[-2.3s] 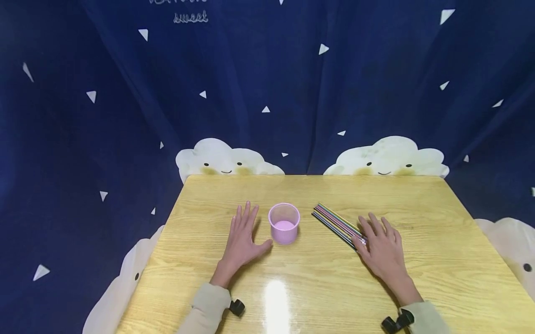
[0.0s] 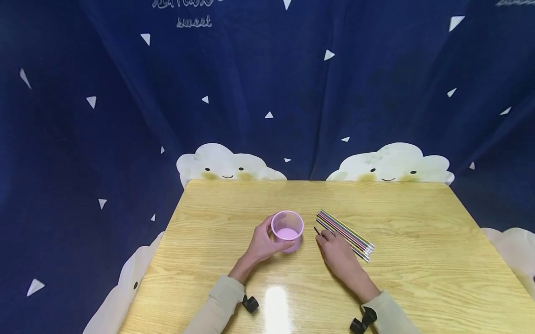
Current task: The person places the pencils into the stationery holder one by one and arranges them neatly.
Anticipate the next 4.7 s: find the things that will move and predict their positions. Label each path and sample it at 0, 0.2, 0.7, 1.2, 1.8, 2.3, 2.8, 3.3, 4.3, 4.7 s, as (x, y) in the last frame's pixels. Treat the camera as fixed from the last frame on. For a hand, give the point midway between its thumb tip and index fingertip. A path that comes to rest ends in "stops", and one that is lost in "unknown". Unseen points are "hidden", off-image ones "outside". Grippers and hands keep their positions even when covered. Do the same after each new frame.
black striped pencil: (336, 250) (336, 250) (335, 250) (334, 249) (326, 238) (317, 217) (305, 200) (288, 216) stops
right hand: (321, 240) (322, 240) (321, 240) (321, 236) (322, 221) (317, 205) (306, 195) (287, 207) (283, 214) (291, 213)

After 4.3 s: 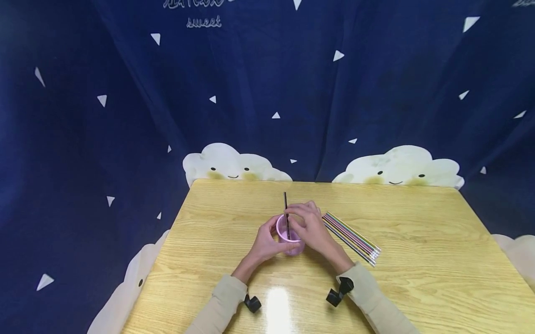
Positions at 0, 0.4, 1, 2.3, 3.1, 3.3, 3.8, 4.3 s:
dark blue pencil: (348, 242) (348, 242) hidden (344, 243) (339, 246) stops
right hand: (289, 215) (297, 214) (321, 225) (328, 238) stops

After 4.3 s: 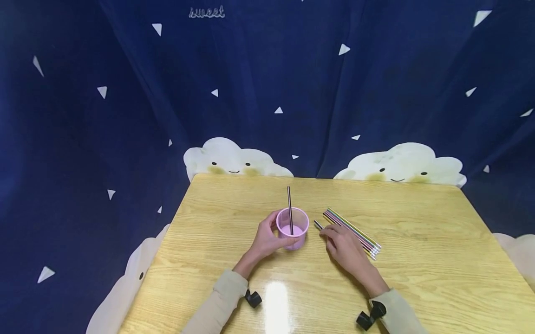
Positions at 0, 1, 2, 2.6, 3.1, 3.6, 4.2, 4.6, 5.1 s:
dark blue pencil: (339, 244) (329, 228) (318, 194) (302, 204) (296, 211) (293, 211) stops
right hand: (326, 235) (325, 214) (321, 186) (305, 197) (298, 204) (295, 204) (293, 208) (299, 209) (316, 212)

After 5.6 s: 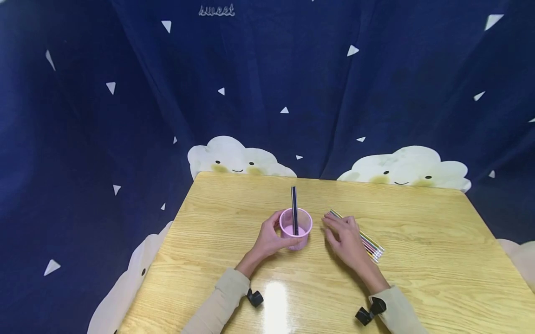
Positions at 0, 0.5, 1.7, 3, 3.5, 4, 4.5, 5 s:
yellow pencil: (352, 240) (352, 240) (350, 245) (337, 238) (331, 224) (326, 201) (309, 202) (299, 211)
right hand: (326, 224) (333, 232) (331, 237) (329, 223) (329, 208) (330, 190) (312, 191) (300, 201)

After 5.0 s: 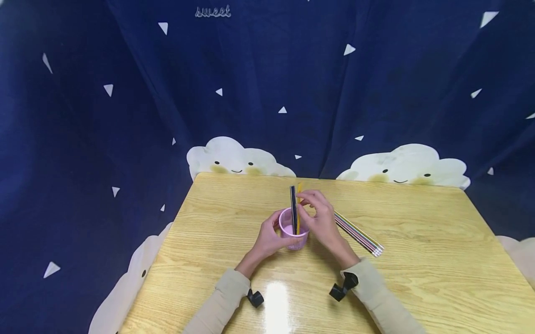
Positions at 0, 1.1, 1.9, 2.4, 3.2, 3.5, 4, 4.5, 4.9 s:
black striped pencil: (351, 235) (351, 235) (351, 235) (351, 235) (347, 240) (346, 241) (345, 243) (339, 241) (333, 233)
right hand: (299, 200) (311, 210) (328, 228) (336, 230) (332, 234) (333, 235) (332, 237) (330, 232) (328, 220)

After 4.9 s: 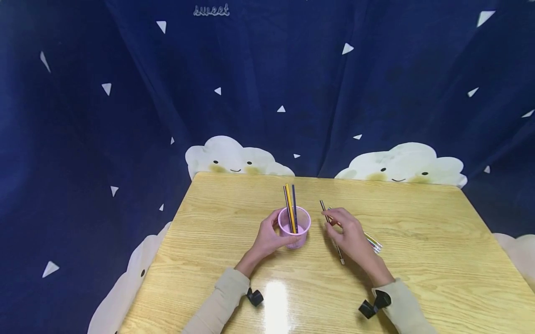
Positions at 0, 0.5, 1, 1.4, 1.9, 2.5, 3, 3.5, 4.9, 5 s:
black striped pencil: (332, 232) (327, 216) (322, 194) (310, 198) (303, 208) (300, 208) stops
right hand: (327, 219) (327, 203) (325, 187) (315, 190) (305, 198) (301, 199) (304, 203) (318, 214) (333, 230) (332, 230)

